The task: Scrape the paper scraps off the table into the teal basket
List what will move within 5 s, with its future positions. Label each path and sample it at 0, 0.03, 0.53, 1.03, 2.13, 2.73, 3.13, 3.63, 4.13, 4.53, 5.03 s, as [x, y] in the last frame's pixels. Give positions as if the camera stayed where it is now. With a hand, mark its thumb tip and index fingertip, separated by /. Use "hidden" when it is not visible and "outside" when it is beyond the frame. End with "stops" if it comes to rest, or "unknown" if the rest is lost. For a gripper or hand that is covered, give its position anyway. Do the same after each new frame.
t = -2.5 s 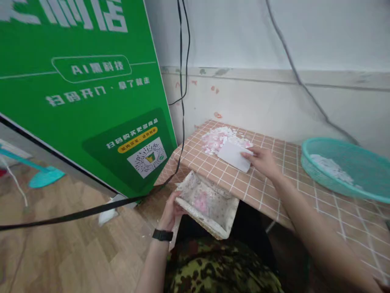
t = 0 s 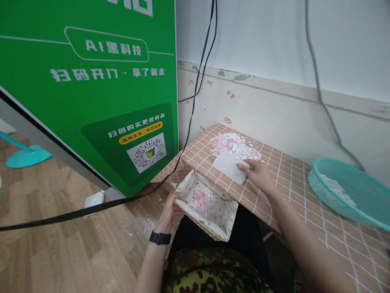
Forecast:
white scraper card: [230, 167] [230, 167] [236, 163] [279, 156] [259, 156] [264, 161] [265, 163] [261, 165] stops
fabric-lined wicker basket: [206, 205] [206, 205] [207, 205] [215, 217] [226, 218] stops
left hand: [179, 193]/[183, 193] [179, 193]/[183, 193] [181, 193]/[184, 193] [191, 201]/[194, 202] [203, 206]/[202, 201] stops
right hand: [239, 164]/[238, 165] [238, 163]/[238, 165] [249, 159]/[245, 161] [294, 155]/[292, 158] [269, 158]/[268, 154] [278, 157]/[276, 154] [279, 158]/[276, 156] [273, 159]/[270, 158] [272, 162]/[268, 162] [276, 161]/[272, 160] [272, 161]/[269, 161]

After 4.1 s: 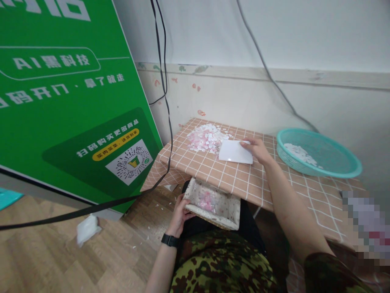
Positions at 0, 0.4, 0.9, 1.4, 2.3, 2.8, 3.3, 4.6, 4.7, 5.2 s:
white scraper card: [236, 151] [236, 149] [234, 150] [230, 150] [226, 156] [219, 162] [224, 147] [236, 150] [234, 150] [229, 149]
left hand: [188, 200]/[189, 195] [189, 200]/[189, 195] [189, 200]/[189, 195] [188, 199]/[189, 195] [184, 199]/[187, 199] [182, 196]/[186, 195] [181, 197]/[186, 195] [187, 199]/[191, 198] stops
right hand: [241, 144]/[239, 144] [244, 141]/[242, 142] [241, 143]/[240, 143] [236, 145]/[236, 145] [232, 151]/[237, 150] [225, 158]/[229, 156] [233, 143]/[232, 143] [241, 142]/[241, 143] [240, 142]/[240, 143] [237, 142]/[237, 142]

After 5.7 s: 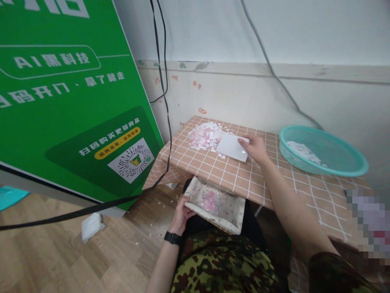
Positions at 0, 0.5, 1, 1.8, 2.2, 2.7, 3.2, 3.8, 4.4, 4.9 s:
white scraper card: [233, 147] [230, 145] [227, 145] [219, 143] [219, 144] [219, 148] [231, 153] [236, 156] [235, 155] [232, 153]
fabric-lined wicker basket: [214, 206] [214, 206] [214, 206] [215, 205] [215, 205] [215, 206] [215, 206] [221, 211] [226, 214] [226, 214]
left hand: [189, 198]/[192, 197] [188, 197]/[192, 196] [188, 198]/[192, 195] [189, 197]/[191, 193] [189, 197]/[192, 194] [189, 197]/[191, 194] [189, 197]/[192, 194] [194, 199]/[196, 195] [198, 198]/[201, 192] [198, 198]/[201, 192]
right hand: [240, 139]/[240, 139] [237, 139]/[238, 139] [233, 138]/[234, 135] [225, 139]/[225, 136] [228, 139]/[227, 137] [229, 147]/[229, 143] [244, 154]/[243, 151] [249, 156]/[247, 154] [248, 156]/[245, 153] [244, 154]/[242, 152]

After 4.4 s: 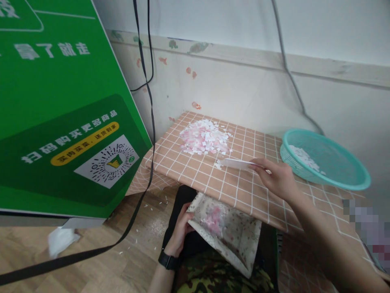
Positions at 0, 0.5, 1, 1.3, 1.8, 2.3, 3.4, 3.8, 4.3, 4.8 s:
white scraper card: [238, 164] [235, 162] [231, 165] [230, 163] [229, 163] [228, 164] [239, 162] [239, 166] [241, 169] [241, 171]
right hand: [253, 167]/[251, 163] [249, 165]/[247, 162] [247, 167]/[244, 164] [246, 166]/[243, 163] [244, 165]/[242, 161] [242, 164]/[240, 161] [254, 166]/[251, 162] [255, 170]/[252, 167] [258, 172]/[255, 169] [259, 176]/[256, 172]

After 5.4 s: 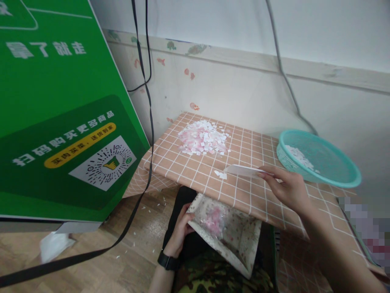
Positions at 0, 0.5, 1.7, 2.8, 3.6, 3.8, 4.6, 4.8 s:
white scraper card: [244, 171] [239, 171] [218, 184] [253, 160] [237, 158] [233, 157] [229, 156] [228, 158]
small clump of white paper scraps: [221, 174] [220, 174] [220, 173] [244, 163] hidden hidden hidden hidden
right hand: [262, 175]/[259, 172] [257, 174]/[253, 170] [240, 202]/[226, 194] [267, 168]/[264, 162] [245, 163]/[244, 160] [242, 162]/[241, 159] [238, 160]/[236, 156] [238, 161]/[236, 160]

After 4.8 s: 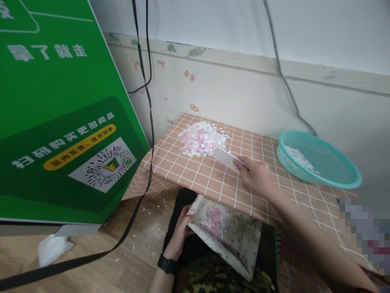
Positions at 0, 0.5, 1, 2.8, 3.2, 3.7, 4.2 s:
white scraper card: [228, 160] [231, 157] [234, 155] [231, 159] [236, 162] [229, 170] [236, 161]
fabric-lined wicker basket: [225, 234] [225, 234] [225, 234] [213, 226] [201, 220] [199, 219] [196, 218]
left hand: [192, 215]/[196, 208] [192, 216]/[196, 208] [192, 216]/[196, 207] [182, 210]/[182, 202] [170, 210]/[173, 205] [169, 207]/[173, 205] [164, 205]/[169, 203]
right hand: [239, 163]/[236, 161] [239, 158]/[238, 156] [243, 152]/[242, 152] [239, 154]/[238, 155] [244, 157]/[242, 159] [240, 166]/[236, 166] [244, 157]/[241, 156]

